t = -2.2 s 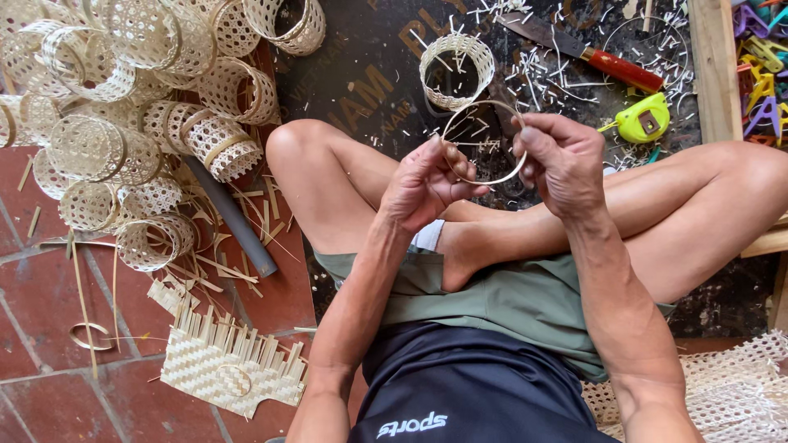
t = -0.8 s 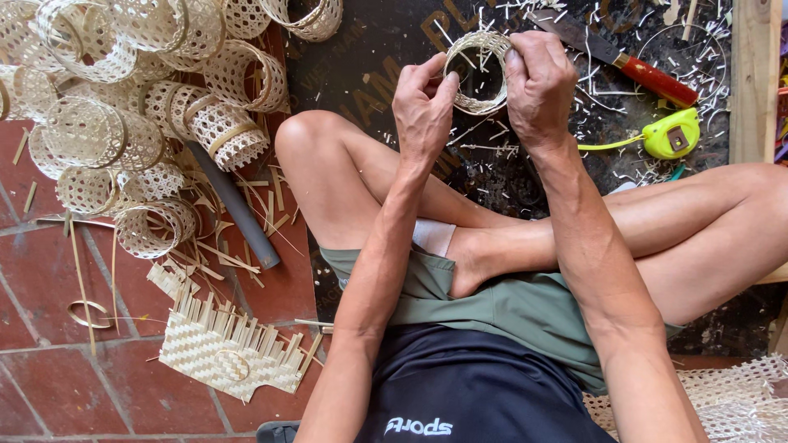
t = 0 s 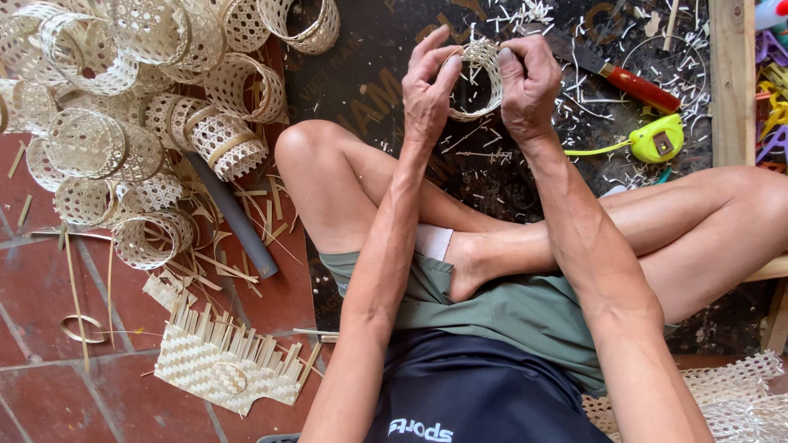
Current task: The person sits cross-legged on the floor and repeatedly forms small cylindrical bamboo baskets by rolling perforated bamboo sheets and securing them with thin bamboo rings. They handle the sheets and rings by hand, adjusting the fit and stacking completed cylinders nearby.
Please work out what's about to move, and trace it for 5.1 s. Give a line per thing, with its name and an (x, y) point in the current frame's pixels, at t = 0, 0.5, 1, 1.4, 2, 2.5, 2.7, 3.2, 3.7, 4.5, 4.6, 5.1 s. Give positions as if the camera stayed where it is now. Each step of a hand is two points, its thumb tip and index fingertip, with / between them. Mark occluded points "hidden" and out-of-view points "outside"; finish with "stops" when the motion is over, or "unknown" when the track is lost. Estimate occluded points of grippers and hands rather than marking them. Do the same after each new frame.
perforated bamboo cylinder: (474, 81) (468, 83) (469, 99) (464, 98) (464, 102) (458, 96) (458, 96) (461, 119) (466, 125) (463, 134) stops
thin bamboo ring: (473, 81) (468, 80) (469, 94) (464, 96) (464, 99) (458, 98) (458, 98) (461, 117) (466, 124) (463, 133) stops
left hand: (455, 60)/(459, 50) (450, 44)/(474, 44) (457, 62)/(473, 54) (450, 63)/(453, 36) (459, 55)/(469, 38) (415, 57)/(414, 39) (430, 99)/(411, 69) (433, 102)/(447, 82) (448, 99)/(445, 103) (437, 117)/(437, 117) (439, 113)/(437, 122) (445, 106)/(447, 111)
right hand: (499, 46)/(505, 50) (491, 45)/(495, 49) (477, 61)/(488, 57) (489, 61)/(491, 66) (479, 62)/(485, 64) (511, 51)/(497, 64) (492, 79)/(501, 65) (471, 90)/(479, 94) (474, 92)/(481, 98) (474, 115)/(486, 100) (476, 102)/(482, 98) (475, 104)/(472, 104)

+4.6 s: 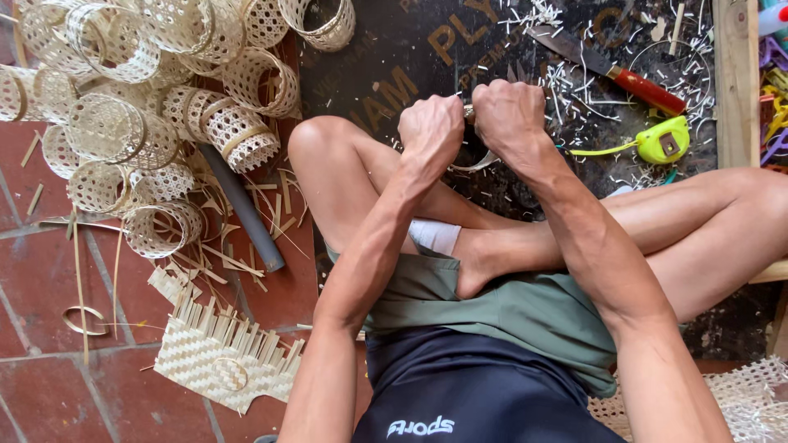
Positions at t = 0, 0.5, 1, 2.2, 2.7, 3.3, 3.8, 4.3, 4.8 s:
perforated bamboo cylinder: (472, 135) (470, 138) (479, 145) outside outside outside stops
thin bamboo ring: (472, 135) (470, 138) (489, 109) hidden hidden hidden hidden hidden hidden
left hand: (449, 115)/(446, 124) (455, 109)/(457, 114) (453, 139)/(456, 116) outside outside outside (448, 145)/(450, 105) (450, 156)/(453, 126) (455, 155)/(458, 130)
right hand: (485, 106)/(491, 102) (484, 107)/(481, 107) (540, 165)/(539, 99) (527, 110)/(536, 95) (520, 132)/(525, 118) (570, 147)/(577, 132) (669, 396)/(677, 395) (655, 392)/(661, 389) (740, 387)/(750, 382)

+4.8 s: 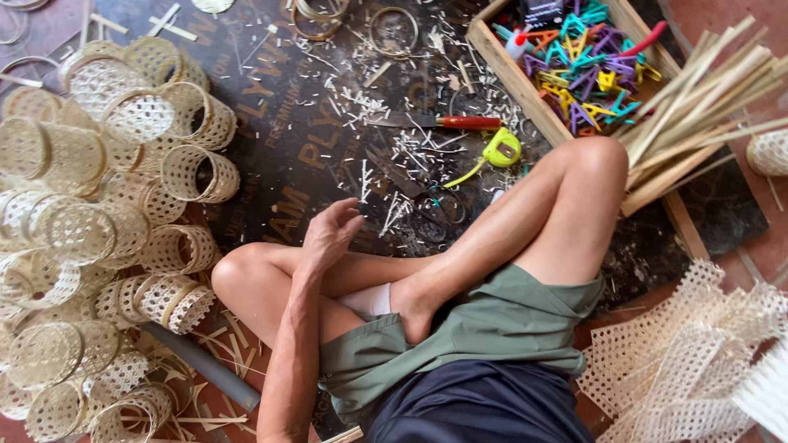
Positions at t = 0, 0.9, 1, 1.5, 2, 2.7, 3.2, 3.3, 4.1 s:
perforated bamboo sheet: (766, 391) (290, 208) (286, 218) (273, 216) (267, 184) (288, 194) (300, 191) (300, 182) (340, 225)
large dark scissors: (421, 201) (408, 184) (407, 182) (400, 173) (391, 177) (397, 173) (406, 156) (410, 168) (394, 179)
left hand: (359, 220)/(354, 201) (323, 214)/(333, 200) (320, 220)/(320, 206) (323, 189)/(333, 178) (318, 160)/(327, 149) (345, 169)/(359, 159) (356, 169)/(368, 163) (353, 165)/(361, 156) (272, 216)/(309, 193)
right hand: (682, 287)/(686, 279) (367, 186)/(363, 175) (381, 172)/(378, 161) (428, 205)/(421, 169) (400, 217)/(385, 187) (400, 203)/(390, 192) (412, 181)/(409, 160) (411, 188)/(417, 151) (417, 235)/(403, 229)

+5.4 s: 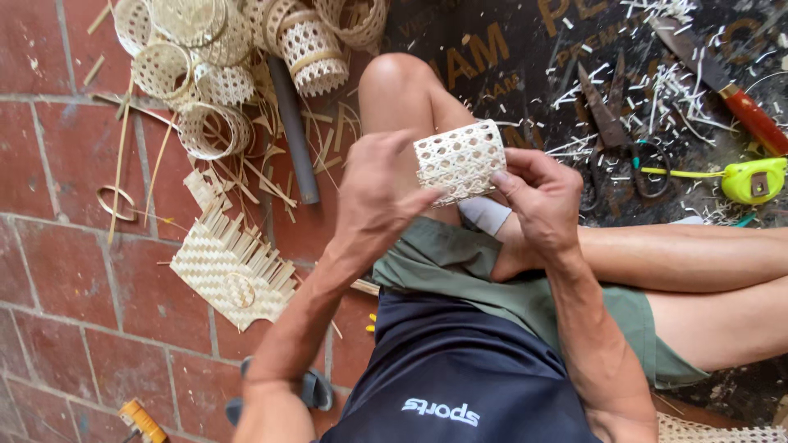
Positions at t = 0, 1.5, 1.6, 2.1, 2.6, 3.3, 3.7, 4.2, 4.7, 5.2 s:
perforated bamboo sheet: (459, 162) (536, 98) (532, 91) (502, 86) (536, 71) (552, 80) (554, 68) (557, 51) (570, 59) (569, 60)
thin bamboo ring: outside outside outside outside outside outside outside outside (609, 60) (609, 58)
left hand: (441, 200)/(415, 138) (502, 153)/(511, 145) (500, 142)/(511, 134) (471, 116)/(485, 127) (512, 125)/(489, 37) (534, 126)/(569, 28) (545, 119)/(556, 13) (553, 100)/outside (557, 100)/(567, 4) (556, 106)/(572, 3)
right hand: (496, 175)/(493, 155) (544, 145)/(531, 138) (543, 136)/(527, 132) (519, 120)/(508, 119) (541, 99)/(536, 92) (585, 70)/(576, 77) outside outside (661, 56)/(664, 30) (637, 30)/(635, 13)

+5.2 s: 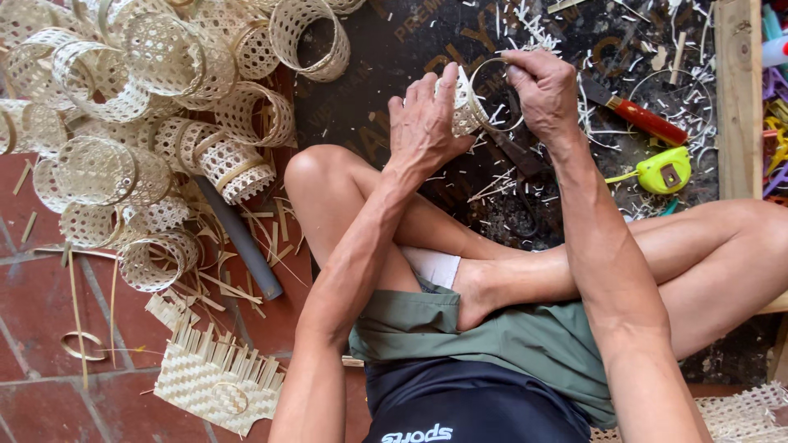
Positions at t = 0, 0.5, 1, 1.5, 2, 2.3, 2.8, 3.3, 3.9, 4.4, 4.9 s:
perforated bamboo sheet: (464, 105) (460, 106) (464, 101) (474, 106) (449, 60) (437, 73) (434, 81) (438, 83) (435, 77) (440, 113) (453, 119)
thin bamboo ring: (497, 95) (476, 99) (474, 96) (482, 99) (451, 55) (438, 73) (434, 81) (439, 86) (434, 67) (440, 117) (453, 123)
left hand: (468, 143)/(448, 61) (463, 145)/(442, 66) (470, 137)/(448, 63) (482, 138)/(451, 63) (457, 104)/(412, 49) (412, 58)/(410, 42) (411, 43)/(428, 32) (406, 36)/(426, 22) (386, 53)/(409, 58) (422, 95)/(419, 78) (431, 95)/(429, 82)
right hand: (512, 67)/(504, 55) (474, 66)/(468, 59) (484, 86)/(481, 77) (495, 101)/(487, 94) (485, 33)/(479, 16) (467, 36)/(459, 22) (456, 40)/(462, 43) (482, 37)/(468, 45) (484, 44)/(471, 53) (494, 108)/(493, 84) outside

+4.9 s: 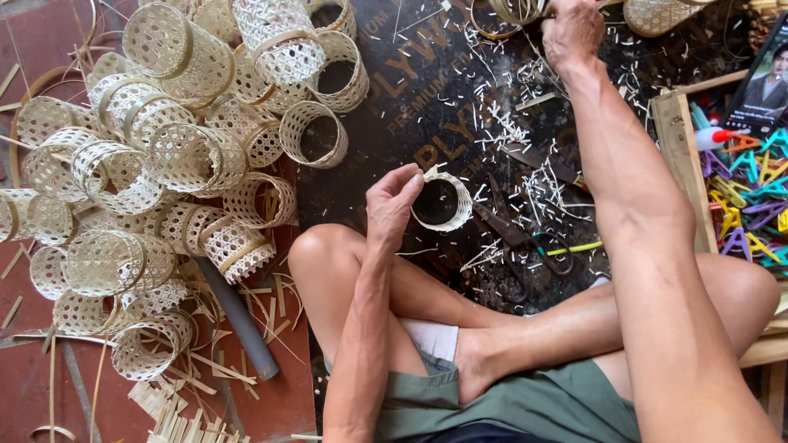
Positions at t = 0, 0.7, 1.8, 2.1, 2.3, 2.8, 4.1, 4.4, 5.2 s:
perforated bamboo sheet: (441, 201) (441, 193) (441, 190) (441, 192) (442, 192) (443, 202) (438, 192) (441, 186) (430, 187)
thin bamboo ring: hidden (576, 135) (446, 202) (443, 197) (443, 200) (492, 208) (442, 209) (442, 193) (431, 193)
left hand: (419, 179)/(417, 168) (400, 168)/(399, 152) (415, 190)/(415, 180) (414, 180)/(411, 164) (420, 187)/(416, 173) (447, 166)/(463, 170) (426, 188)/(421, 182) (415, 179)/(406, 167) (416, 186)/(392, 172)
right hand: (551, 6)/(541, 1) (624, 143)/(607, 131) (473, 186)/(469, 182) (471, 182)/(468, 176) (474, 183)/(472, 179) (509, 182)/(509, 175) (461, 184)/(463, 185) (462, 172)/(461, 166) (454, 168)/(457, 169)

